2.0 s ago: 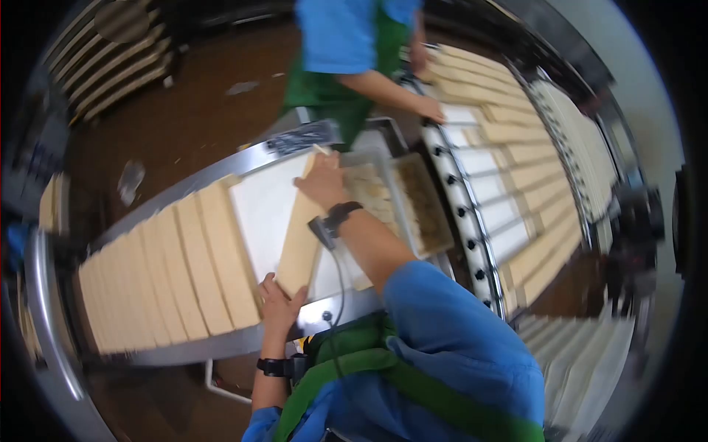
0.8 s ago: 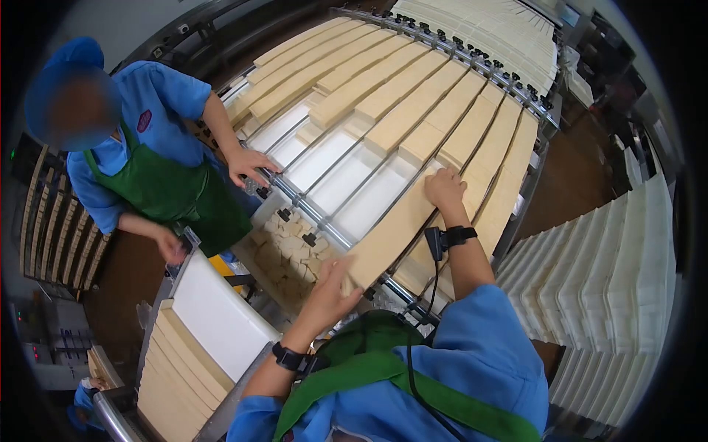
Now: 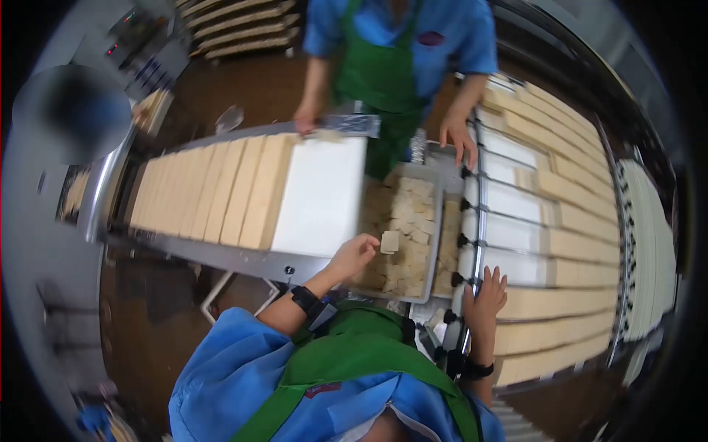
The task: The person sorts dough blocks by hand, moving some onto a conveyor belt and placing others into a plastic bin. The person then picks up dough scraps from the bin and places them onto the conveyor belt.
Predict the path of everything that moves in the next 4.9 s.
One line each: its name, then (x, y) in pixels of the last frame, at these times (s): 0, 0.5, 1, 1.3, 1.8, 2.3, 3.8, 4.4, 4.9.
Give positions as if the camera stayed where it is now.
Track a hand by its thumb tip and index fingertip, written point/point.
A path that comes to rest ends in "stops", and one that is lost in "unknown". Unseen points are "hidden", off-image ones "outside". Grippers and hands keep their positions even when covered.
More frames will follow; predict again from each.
long pale dough block: (242, 190) (242, 190) (265, 194) (270, 200) (313, 195) (445, 199) (512, 201) (515, 202) (543, 207)
small square dough scrap: hidden hidden hidden hidden hidden hidden (484, 184) (489, 184) (457, 186)
left hand: (372, 253)/(376, 245) (261, 246)/(257, 240) (253, 244)/(229, 232) (252, 245)/(233, 232) (274, 238)/(262, 216) (392, 211)/(394, 172) (483, 197)/(488, 168) (488, 199)/(495, 173) (446, 197)/(453, 172)
right hand: (468, 290)/(488, 268) (344, 262)/(342, 257) (256, 196)/(255, 190) (254, 159)/(263, 139) (320, 160)/(350, 143) (501, 186)/(521, 203) (555, 198)/(562, 206) (554, 195)/(567, 200) (485, 189)/(486, 184)

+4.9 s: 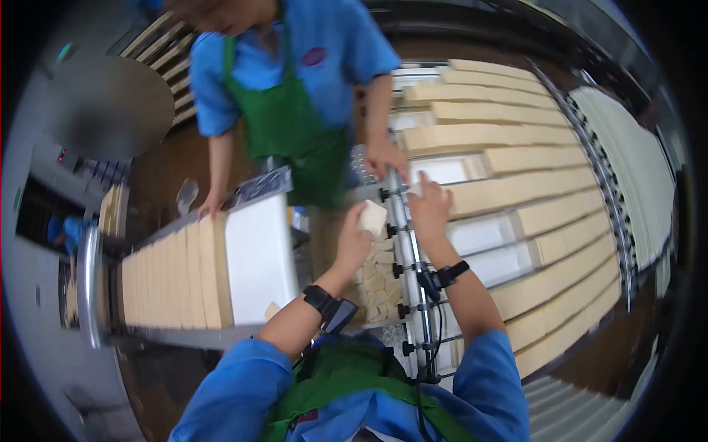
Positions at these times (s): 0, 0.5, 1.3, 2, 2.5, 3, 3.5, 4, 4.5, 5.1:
long pale dough block: hidden (188, 284) (190, 278) (197, 273) (264, 255) (441, 283) (496, 268) (510, 263) stops
small square dough scrap: hidden hidden hidden hidden hidden (380, 295) (422, 278) hidden hidden hidden
left hand: (365, 233)/(364, 205) (303, 307)/(304, 294) (218, 314)/(201, 313) (219, 314)/(203, 311) (246, 295)/(228, 272) (385, 321)/(391, 281) (414, 285)/(420, 258) (292, 309)/(294, 307) (220, 322)/(220, 319) (209, 314)/(195, 311)
right hand: (411, 204)/(411, 198) (400, 221)/(402, 207) (215, 299)/(214, 292) (201, 239)/(208, 220) (289, 227)/(322, 214) (500, 258)/(509, 266) (475, 272)/(502, 260) (384, 306)/(388, 289) (269, 328)/(270, 324) (193, 274)/(189, 259)

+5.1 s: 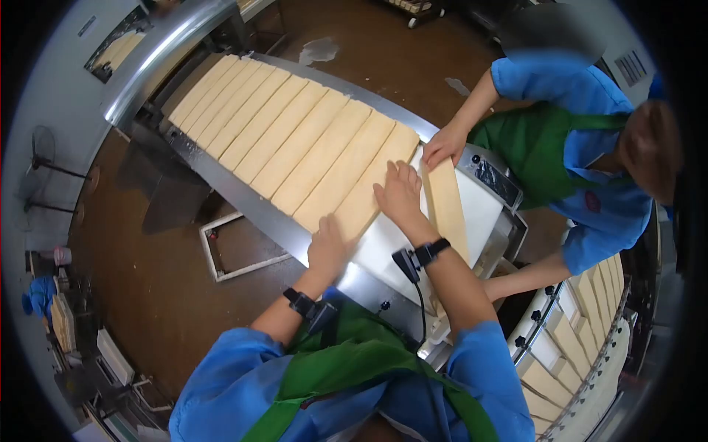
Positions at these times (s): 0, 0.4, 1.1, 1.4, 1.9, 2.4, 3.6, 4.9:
long pale dough block: (374, 186) (372, 183) (485, 276) (544, 343) (558, 363) (566, 367) stops
small square dough scrap: hidden hidden hidden hidden (547, 342) (512, 319) hidden hidden
left hand: (354, 241)/(331, 217) (358, 246)/(333, 219) (428, 284)/(433, 248) (513, 335)/(537, 311) (542, 346)/(555, 334) (499, 318)/(512, 306) (419, 340)/(426, 339) (358, 244)/(333, 222)
right hand: (379, 185)/(389, 164) (385, 144)/(404, 131) (509, 266)/(526, 280) (558, 343)/(557, 357) (560, 357)/(562, 364) (488, 337)/(485, 332) (414, 325)/(409, 326) (462, 277)/(461, 273)

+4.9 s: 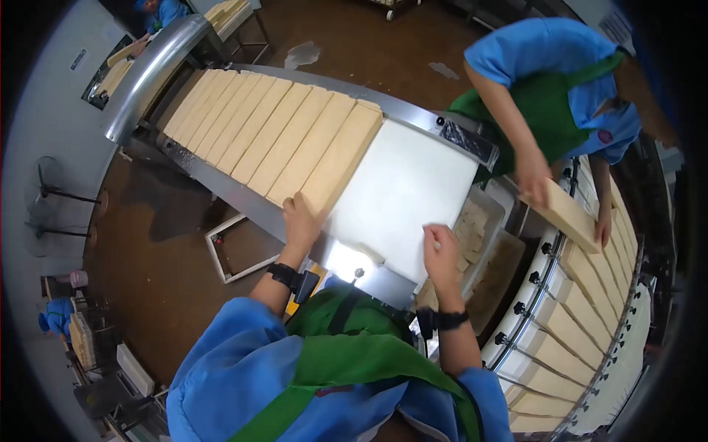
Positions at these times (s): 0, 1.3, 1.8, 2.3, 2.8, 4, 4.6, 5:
long pale dough block: (313, 149) (490, 257) (476, 425) (488, 430) (492, 431) (507, 428) (504, 421) (512, 432)
small square dough scrap: hidden hidden (379, 230) (379, 230) (379, 230) (405, 257) (443, 255) hidden
left hand: (323, 213)/(297, 195) (418, 259)/(432, 222) (435, 410)/(437, 427) (447, 419)/(449, 430) (455, 415)/(455, 428) (422, 260)/(404, 228) (457, 291)/(462, 286) (435, 306)/(437, 303)
right hand: (428, 232)/(427, 228) (517, 247)/(534, 266) (500, 420)/(494, 424) (506, 419)/(506, 420) (504, 421)/(505, 435) (457, 411)/(466, 412) (461, 407)/(463, 404) (460, 418)/(465, 419)

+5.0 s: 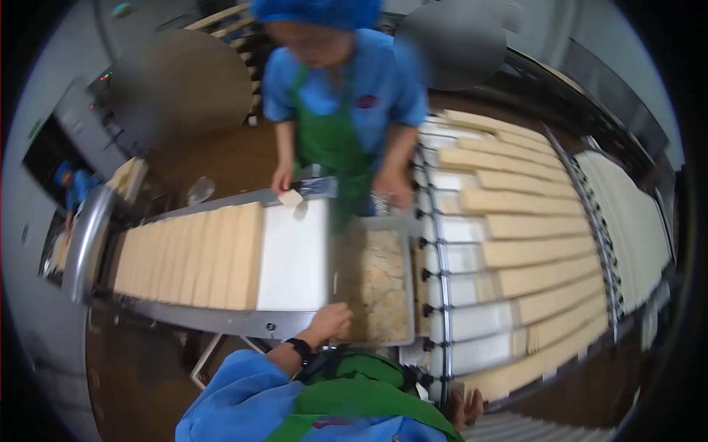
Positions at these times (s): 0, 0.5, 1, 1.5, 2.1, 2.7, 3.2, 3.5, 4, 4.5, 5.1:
long pale dough block: (514, 373) (505, 376) (514, 375) (505, 378) (500, 378) (513, 376) (548, 361) stops
long pale dough block: hidden hidden hidden hidden hidden hidden (224, 258) (224, 258) (230, 259) (234, 257) (279, 244)
left hand: (348, 322)/(348, 318) (350, 321)/(350, 319) (349, 322)/(351, 318) (350, 320)/(351, 318) (349, 320)/(350, 319) (349, 320)/(350, 317) (340, 323)/(346, 320) (282, 313)/(286, 307) (231, 303)/(219, 299) (239, 300)/(221, 293) (258, 294)/(242, 272)
right hand: (453, 399)/(456, 397) (453, 399)/(452, 396) (456, 394)/(459, 393) (456, 398)/(457, 394) (455, 403)/(458, 393) (454, 398)/(456, 390) (437, 342)/(434, 334) (388, 333)/(385, 327) (264, 309)/(258, 304) (231, 230)/(239, 211) (289, 219)/(316, 207)

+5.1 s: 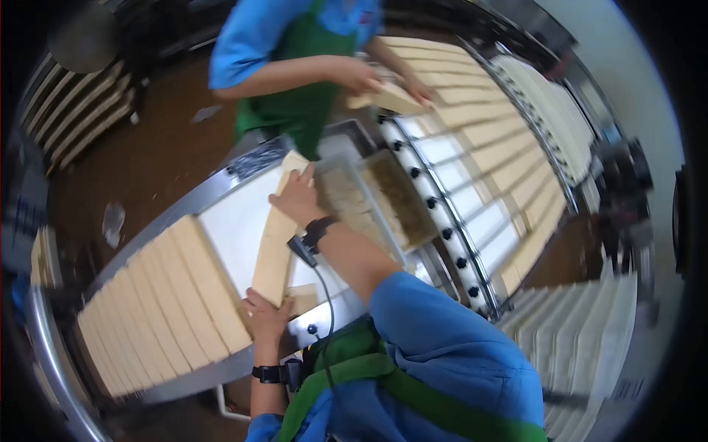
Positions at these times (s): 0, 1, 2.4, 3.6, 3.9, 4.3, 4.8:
long pale dough block: (278, 234) (506, 249) (527, 230) hidden hidden hidden (533, 215)
long pale dough block: (214, 282) (214, 282) (214, 282) (220, 276) (228, 274) (301, 230) (467, 233)
small square dough scrap: hidden (493, 267) (435, 237) hidden hidden hidden hidden
left hand: (286, 301)/(253, 289) (489, 281)/(499, 263) (431, 247)/(435, 218) (257, 319)/(228, 328) (258, 319)/(228, 324) (298, 291)/(268, 276) (458, 265)/(461, 226)
right hand: (274, 200)/(297, 174) (517, 220)/(519, 225) (490, 260)/(488, 250) (190, 248)/(187, 224) (200, 241)/(201, 215) (308, 194)/(333, 175) (498, 204)/(507, 207)

